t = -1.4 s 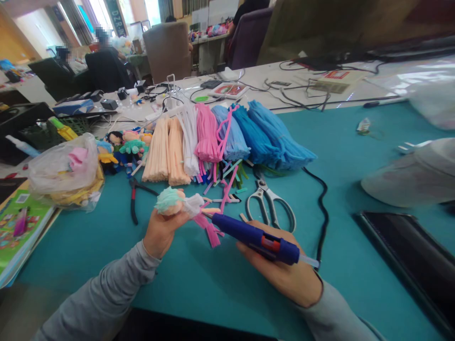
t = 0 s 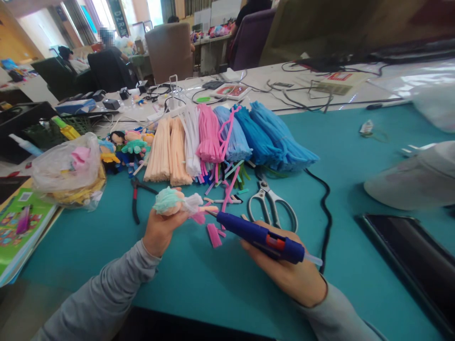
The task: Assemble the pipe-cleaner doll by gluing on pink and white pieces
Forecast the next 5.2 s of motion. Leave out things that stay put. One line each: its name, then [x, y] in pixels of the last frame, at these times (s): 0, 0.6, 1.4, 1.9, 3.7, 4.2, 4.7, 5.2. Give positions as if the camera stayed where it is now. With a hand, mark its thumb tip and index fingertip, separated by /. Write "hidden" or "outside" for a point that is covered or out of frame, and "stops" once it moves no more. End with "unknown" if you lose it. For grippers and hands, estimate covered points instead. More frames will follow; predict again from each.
pipe-cleaner doll with mint hair: [186, 204] [184, 203] [183, 202] [182, 202] stops
blue hot glue gun: [264, 240] [266, 238] [268, 236] [269, 236] hidden [340, 222] stops
left hand: [188, 210]/[181, 200] [185, 208]/[175, 197] [183, 207]/[172, 195] [182, 207]/[174, 200] [177, 205]/[169, 191] [179, 205]/[170, 192] [182, 207]/[172, 191] [182, 208]/[171, 193]

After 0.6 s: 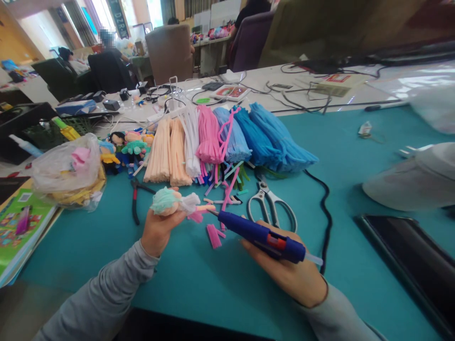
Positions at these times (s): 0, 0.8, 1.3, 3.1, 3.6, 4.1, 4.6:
blue hot glue gun: [265, 239] [267, 237] [269, 237] hidden [339, 223] stops

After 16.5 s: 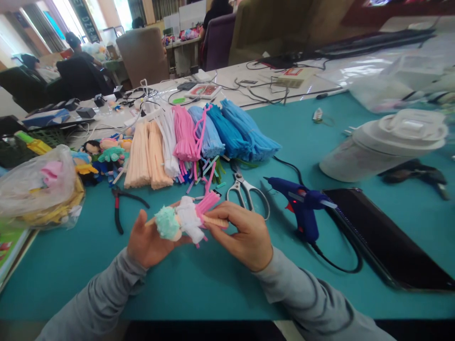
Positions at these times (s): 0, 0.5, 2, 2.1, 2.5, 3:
pipe-cleaner doll with mint hair: [188, 219] [184, 216] [198, 241] stops
blue hot glue gun: [301, 200] [301, 200] [365, 260] [362, 286] [305, 290] [290, 284]
short pink pipe-cleaner piece: [208, 201] [200, 196] [210, 216] stops
left hand: [147, 209]/[182, 204] [161, 212]/[178, 201] [183, 238]/[199, 227] [185, 241]/[202, 230] stops
right hand: [205, 217]/[203, 220] [213, 215]/[209, 214] [305, 255]/[302, 247] [302, 274]/[298, 263] [278, 282]/[270, 274] [257, 273]/[265, 275]

